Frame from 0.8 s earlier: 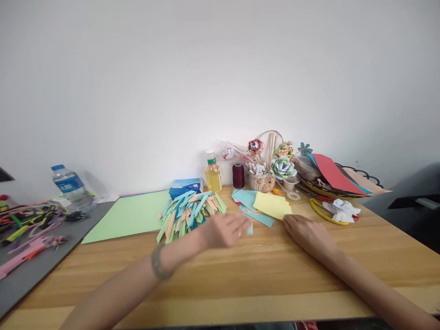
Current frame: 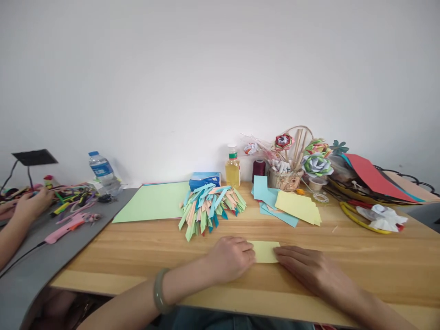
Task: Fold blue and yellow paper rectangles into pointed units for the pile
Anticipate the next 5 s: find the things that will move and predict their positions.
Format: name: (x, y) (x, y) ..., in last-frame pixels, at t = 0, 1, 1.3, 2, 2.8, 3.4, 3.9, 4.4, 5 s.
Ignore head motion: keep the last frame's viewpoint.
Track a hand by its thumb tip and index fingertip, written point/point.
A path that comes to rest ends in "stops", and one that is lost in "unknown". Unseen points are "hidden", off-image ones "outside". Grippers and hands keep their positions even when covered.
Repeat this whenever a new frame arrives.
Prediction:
yellow paper rectangle: (264, 251) (258, 264) (261, 267) (267, 276) (268, 276) (260, 263) (262, 224) (254, 229) (258, 229)
left hand: (255, 261)/(250, 256) (240, 268)/(244, 273) (238, 266)/(242, 273) (239, 273)/(245, 276) (243, 277)/(253, 280) (241, 280)/(253, 264) (247, 247)/(251, 236) (243, 245)/(249, 236) (251, 245)/(254, 233)
right hand: (288, 264)/(273, 261) (275, 256)/(278, 265) (278, 260)/(282, 270) (285, 266)/(288, 274) (285, 267)/(289, 275) (282, 255)/(285, 264) (253, 243)/(248, 226) (269, 252)/(260, 228) (266, 252)/(261, 228)

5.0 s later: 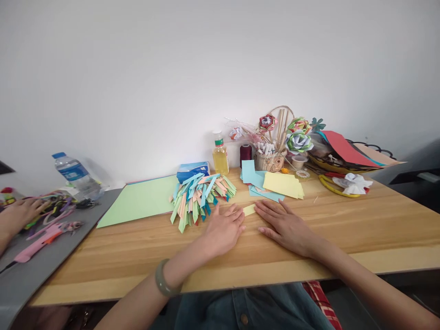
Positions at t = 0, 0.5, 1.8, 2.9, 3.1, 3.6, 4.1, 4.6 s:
yellow paper rectangle: (249, 210) (242, 211) (247, 204) (239, 206) (239, 209) (242, 211) (247, 214) (246, 213)
left hand: (243, 225)/(246, 214) (233, 229)/(238, 218) (240, 213)/(240, 209) (247, 215)/(249, 209) (249, 213)/(247, 213) (247, 217)/(249, 213) (237, 224)/(246, 211) (237, 223)/(241, 215)
right hand: (258, 229)/(252, 208) (246, 239)/(240, 210) (260, 203)/(257, 207) (248, 215)/(248, 223) (252, 211)/(245, 205) (255, 212)/(245, 211) (253, 220)/(250, 223) (252, 221)/(249, 223)

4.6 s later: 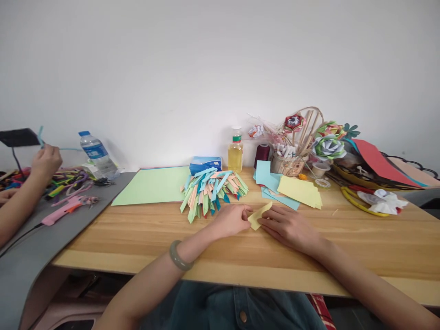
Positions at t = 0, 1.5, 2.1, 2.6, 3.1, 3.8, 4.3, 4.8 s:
left hand: (247, 224)/(252, 216) (247, 237)/(247, 239) (247, 235)/(255, 229) (246, 236)/(257, 226) (246, 235)/(255, 227) (242, 231)/(253, 222) (243, 231)/(253, 221) (238, 228)/(251, 221)
right hand: (264, 224)/(260, 226) (264, 222)/(265, 226) (263, 221)/(264, 224) (265, 221)/(264, 224) (270, 220)/(259, 223) (278, 227)/(259, 227) (278, 227)/(259, 228) (273, 229)/(258, 230)

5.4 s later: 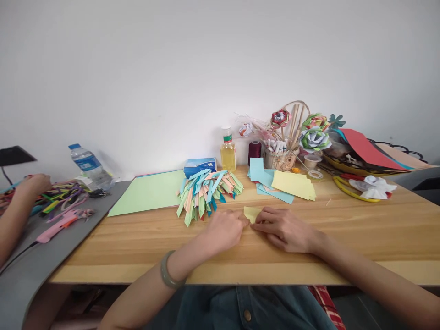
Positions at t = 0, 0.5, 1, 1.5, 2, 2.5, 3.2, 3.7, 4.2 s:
yellow paper rectangle: (252, 214) (266, 227) (266, 227) (265, 229) (266, 232) stops
left hand: (239, 226)/(244, 225) (241, 222)/(251, 221) (240, 219)/(250, 218) (244, 220)/(249, 218) (248, 222)/(250, 219) (241, 221)/(251, 221) stops
right hand: (265, 232)/(252, 232) (258, 209)/(255, 208) (260, 210)/(257, 213) (258, 213)/(256, 215) (259, 214)/(259, 218) (258, 212)/(255, 214) (258, 217)/(257, 219) (258, 218)/(258, 221) (263, 216)/(253, 216)

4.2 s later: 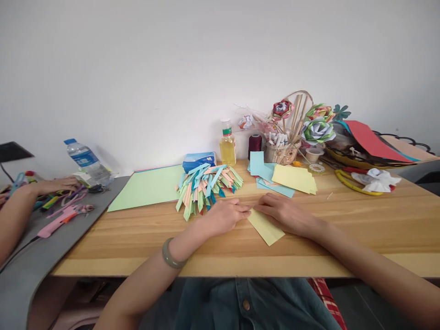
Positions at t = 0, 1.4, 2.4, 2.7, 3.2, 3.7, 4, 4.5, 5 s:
yellow paper rectangle: (266, 226) (260, 203) (256, 204) (255, 204) (256, 203) (257, 203) (254, 205) (267, 215) (264, 219)
left hand: (240, 215)/(251, 213) (241, 210)/(254, 207) (248, 220)/(249, 221) (245, 219)/(250, 220) (249, 221)/(255, 219) (249, 219)/(253, 218) (244, 214)/(249, 212) (242, 213)/(253, 211) (247, 212)/(252, 210)
right hand: (264, 210)/(254, 210) (268, 212)/(263, 215) (263, 210)/(264, 214) (261, 209)/(264, 214) (262, 210)/(263, 214) (272, 212)/(260, 217) (267, 221)/(254, 220) (260, 198)/(260, 199) (261, 205)/(264, 207)

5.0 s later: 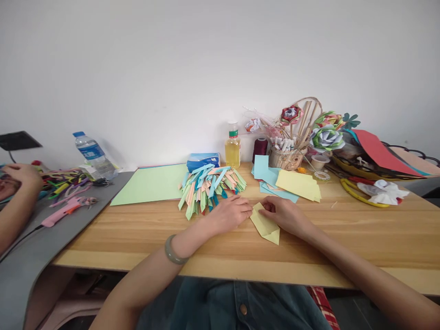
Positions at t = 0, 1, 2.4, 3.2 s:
yellow paper rectangle: (265, 224) (267, 226) (256, 211) (256, 210)
left hand: (249, 215)/(253, 214) (246, 215)/(254, 216) (245, 214)/(246, 214) (248, 214)/(244, 217)
right hand: (263, 209)/(266, 212) (264, 213)/(261, 216) (275, 216)/(269, 217) (268, 219)/(267, 217)

